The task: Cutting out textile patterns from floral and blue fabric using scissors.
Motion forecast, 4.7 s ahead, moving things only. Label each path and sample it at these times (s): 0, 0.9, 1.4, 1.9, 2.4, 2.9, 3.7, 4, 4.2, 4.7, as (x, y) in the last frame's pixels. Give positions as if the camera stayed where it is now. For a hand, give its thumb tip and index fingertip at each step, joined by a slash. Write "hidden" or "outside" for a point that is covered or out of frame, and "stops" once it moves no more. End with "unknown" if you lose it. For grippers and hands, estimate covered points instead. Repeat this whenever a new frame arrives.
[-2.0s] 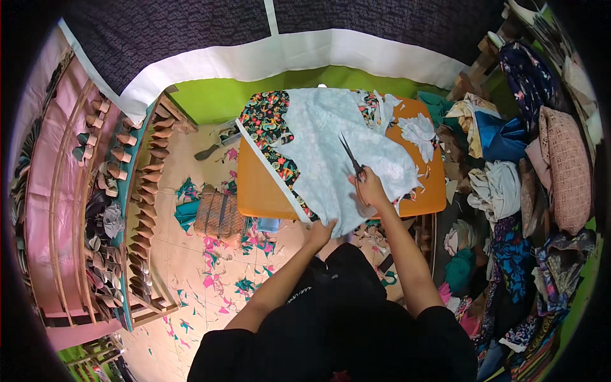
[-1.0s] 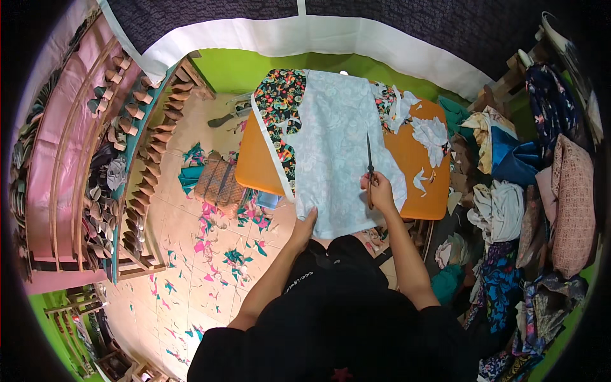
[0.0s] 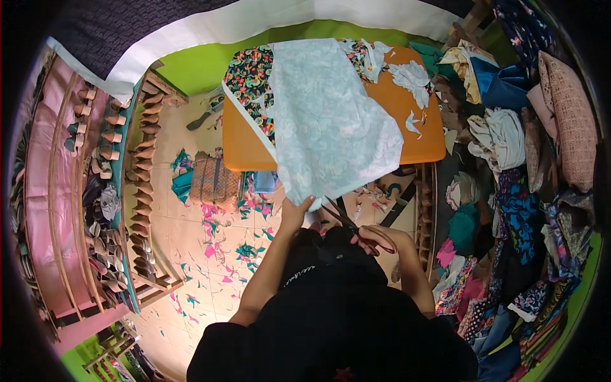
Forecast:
large metal scissors: (353, 228) (334, 224) (315, 215) (312, 216) (310, 214) (309, 216) (308, 214) stops
left hand: (312, 197)/(305, 188) (303, 201)/(293, 190) (305, 206)/(293, 190) (301, 206)/(294, 197) stops
right hand: (360, 230)/(357, 243) (339, 216)/(333, 240) (322, 213)/(311, 229) (321, 217)/(309, 231) (319, 214)/(309, 232) (313, 220)/(307, 233) (314, 219)/(305, 232) stops

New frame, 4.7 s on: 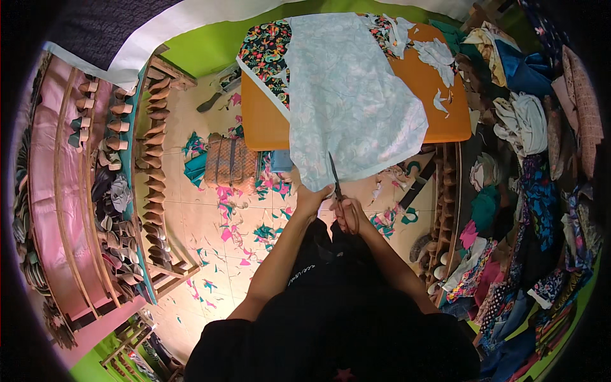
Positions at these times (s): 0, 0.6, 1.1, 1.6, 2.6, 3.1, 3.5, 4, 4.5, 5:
large metal scissors: (338, 191) (335, 189) (335, 189) (341, 201) (328, 189) (326, 187) (325, 187) (326, 184) (335, 207) (332, 188)
pale blue fabric with floral side: (346, 96) (344, 97) (341, 96) (343, 99) (345, 99) (342, 96) (341, 95) (339, 94) (336, 92) (334, 92)
left hand: (329, 186)/(321, 175) (330, 188)/(323, 178) (326, 188)/(321, 178) (324, 169)/(315, 160) (320, 179)/(312, 165) (318, 178)/(313, 169) (316, 179)/(311, 169) (318, 179)/(311, 167) (304, 160)/(302, 154) (315, 173)/(307, 160)
right hand: (341, 201)/(333, 210) (341, 193)/(333, 205) (340, 190)/(330, 206) (342, 206)/(336, 216) (335, 190)/(321, 206) (332, 193)/(318, 204) (328, 193)/(320, 202) (320, 193)/(325, 206) (336, 211)/(334, 218) (338, 192)/(328, 203)

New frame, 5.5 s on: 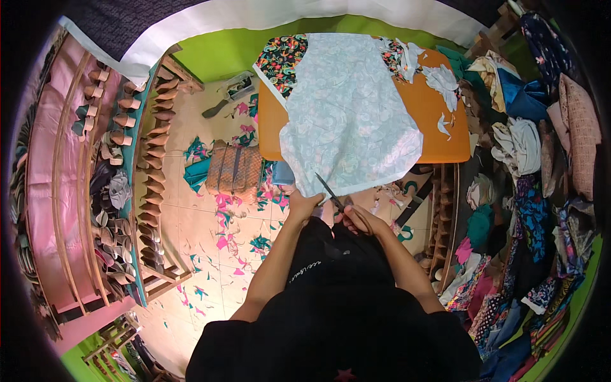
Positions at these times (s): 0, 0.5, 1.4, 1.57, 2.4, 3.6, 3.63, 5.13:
large metal scissors: (337, 202) (339, 204) (335, 199) (334, 197) (363, 218) (346, 186) (346, 184) (375, 132)
pale blue fabric with floral side: (346, 113) (347, 114) (345, 112) (345, 112) (339, 115) (347, 111) (347, 110) (348, 97)
left hand: (322, 194)/(314, 185) (324, 198)/(315, 186) (323, 197)/(317, 187) (321, 197)/(315, 187) (296, 179)/(296, 179) (316, 184)/(316, 177) (322, 185)/(321, 179) (307, 106)/(298, 108)
right hand: (347, 206)/(339, 221) (348, 204)/(342, 221) (342, 199)/(336, 220) (340, 201)/(336, 217) (363, 226)/(363, 229) (338, 201)/(346, 208) (338, 196)/(345, 203) (368, 144)/(377, 144)

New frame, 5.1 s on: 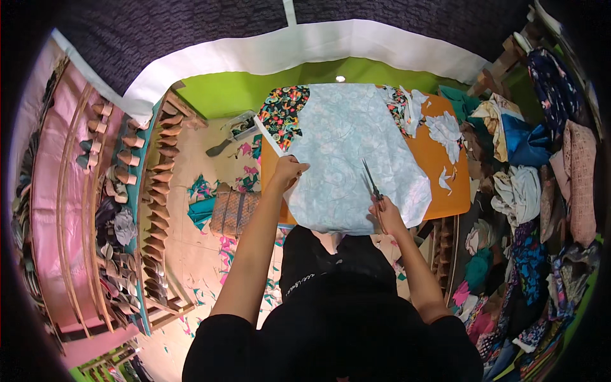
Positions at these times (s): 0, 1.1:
large metal scissors: (376, 194) (296, 241)
left hand: (309, 166)/(300, 168) (316, 203)/(309, 202)
right hand: (369, 207)/(378, 205) (309, 249)/(279, 256)

